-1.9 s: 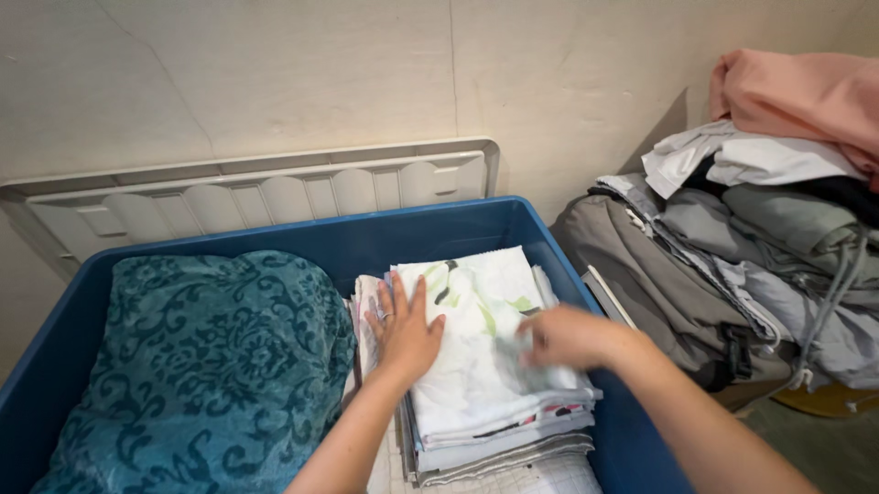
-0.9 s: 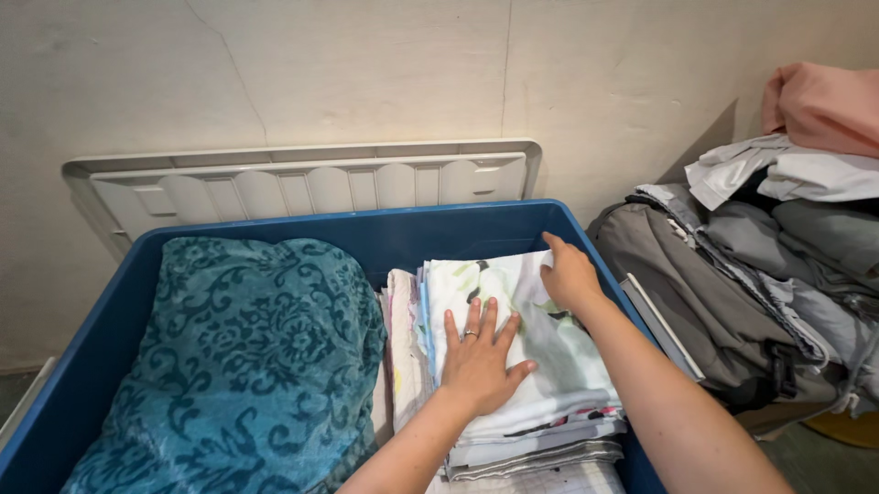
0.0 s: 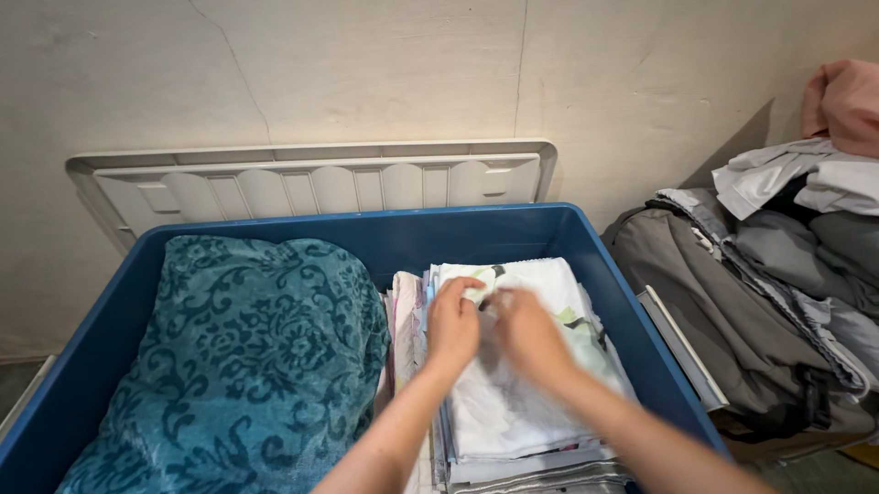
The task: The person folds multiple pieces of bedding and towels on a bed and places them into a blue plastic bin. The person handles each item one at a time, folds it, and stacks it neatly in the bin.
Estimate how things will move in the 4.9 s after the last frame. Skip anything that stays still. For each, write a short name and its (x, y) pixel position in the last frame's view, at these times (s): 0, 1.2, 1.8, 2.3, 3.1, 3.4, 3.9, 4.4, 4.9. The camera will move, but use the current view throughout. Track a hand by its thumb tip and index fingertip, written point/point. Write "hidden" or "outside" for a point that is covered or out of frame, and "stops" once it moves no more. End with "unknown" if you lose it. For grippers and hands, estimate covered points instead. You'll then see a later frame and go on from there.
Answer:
white pillowcase with faint green and black print: (519, 357) (492, 338) stops
left hand: (462, 302)/(478, 287) (488, 330)/(449, 291) (503, 334)/(473, 291) (500, 336)/(467, 289) (508, 253)/(489, 159) (608, 148)/outside unknown
right hand: (496, 320)/(494, 303) (505, 294)/(516, 261) (513, 290)/(522, 256) (507, 294)/(524, 251) (521, 245)/(558, 166) (611, 142)/(656, 22) unknown

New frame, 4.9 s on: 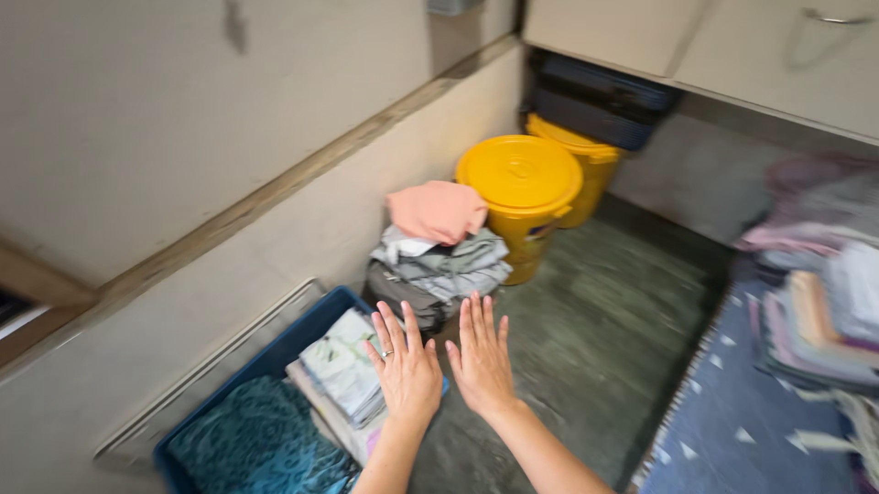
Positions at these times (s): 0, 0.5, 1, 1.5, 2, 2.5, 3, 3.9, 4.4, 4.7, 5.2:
left hand: (432, 343)/(402, 303) (589, 378)/(570, 326) outside/(877, 434) outside outside outside outside outside outside outside outside
right hand: (448, 344)/(468, 300) (614, 386)/(651, 344) outside outside outside outside outside outside outside outside outside

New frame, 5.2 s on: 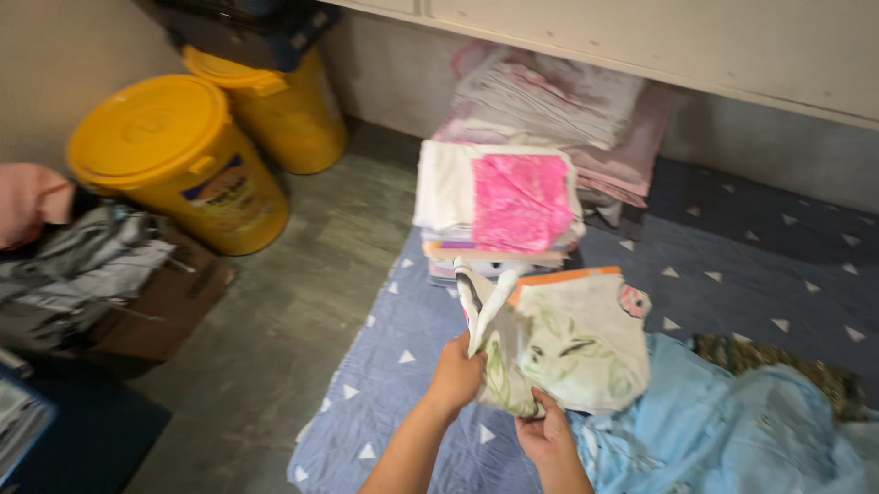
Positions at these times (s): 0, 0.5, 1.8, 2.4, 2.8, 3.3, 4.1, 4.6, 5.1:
white pillowcase with green leaf print: (503, 343) (332, 399) outside outside outside outside (42, 363) (32, 377) (25, 377)
left hand: (483, 354)/(489, 337) (241, 442)/(265, 416) outside outside outside outside outside outside outside
right hand: (536, 390)/(535, 384) (396, 440)/(385, 437) (15, 414)/(12, 405) outside outside outside (15, 433)/(20, 406) outside outside

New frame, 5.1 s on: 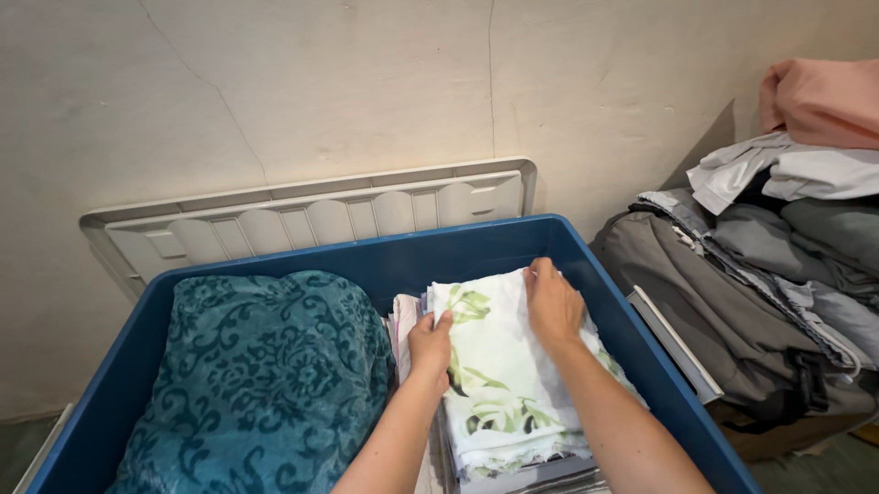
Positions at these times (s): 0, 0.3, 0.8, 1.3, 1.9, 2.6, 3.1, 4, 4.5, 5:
left hand: (448, 313)/(448, 313) (448, 315)/(447, 315) (443, 319)/(440, 317) (438, 316)/(434, 313) (446, 314)/(445, 311) (445, 295)/(438, 282) (434, 290)/(420, 282) (423, 354)/(428, 368) (426, 363)/(416, 374) (443, 370)/(442, 373)
right hand: (528, 275)/(537, 274) (553, 264)/(541, 239) (497, 365)/(501, 323) (539, 294)/(549, 273) (509, 327)/(526, 284) (488, 439)/(482, 413) (461, 462)/(459, 449) (568, 404)/(550, 377) (589, 418)/(589, 406) (498, 432)/(501, 389)

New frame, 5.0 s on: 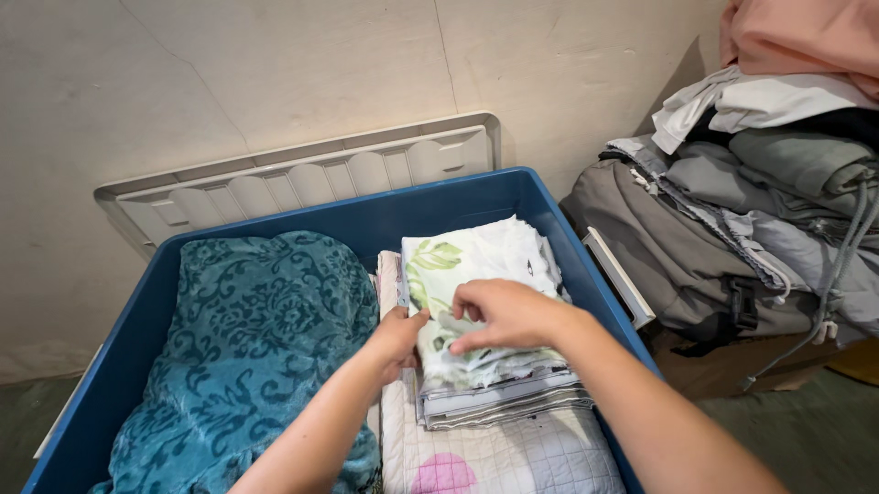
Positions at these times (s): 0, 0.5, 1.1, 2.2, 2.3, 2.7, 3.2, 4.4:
white pillowcase with green leaf print: (482, 298) (481, 296) (477, 292) (476, 304) (479, 306) (491, 301) (499, 308) (494, 308)
left hand: (426, 311)/(428, 315) (438, 320)/(419, 310) (472, 334)/(455, 292) (523, 326)/(529, 321) (468, 288)/(486, 274) (428, 298)/(434, 267) (433, 291)/(421, 302) (418, 271)/(404, 278)
right hand: (460, 353)/(467, 320) (490, 354)/(479, 322) (568, 329)/(546, 319) (546, 268)/(516, 254) (531, 283)/(501, 265) (450, 363)/(459, 306) (453, 407)/(446, 314) (480, 314)/(488, 271)

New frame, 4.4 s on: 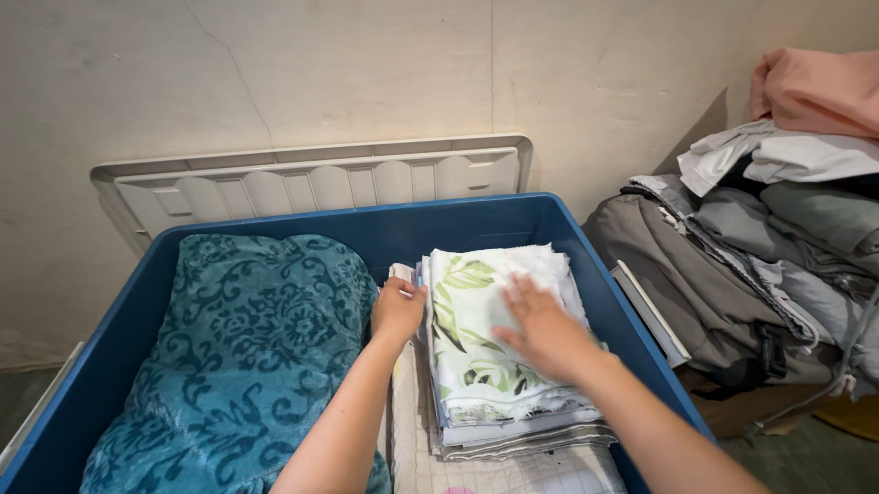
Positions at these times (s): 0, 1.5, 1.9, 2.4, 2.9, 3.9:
left hand: (428, 285)/(412, 291) (485, 307)/(473, 268) (488, 307)/(460, 269) (516, 391)/(488, 332) (492, 360)/(485, 313) (512, 230)/(498, 134)
right hand: (494, 335)/(502, 291) (495, 299)/(510, 256) (504, 294)/(525, 254) (525, 398)/(540, 316) (523, 357)/(540, 306) (546, 248)/(556, 158)

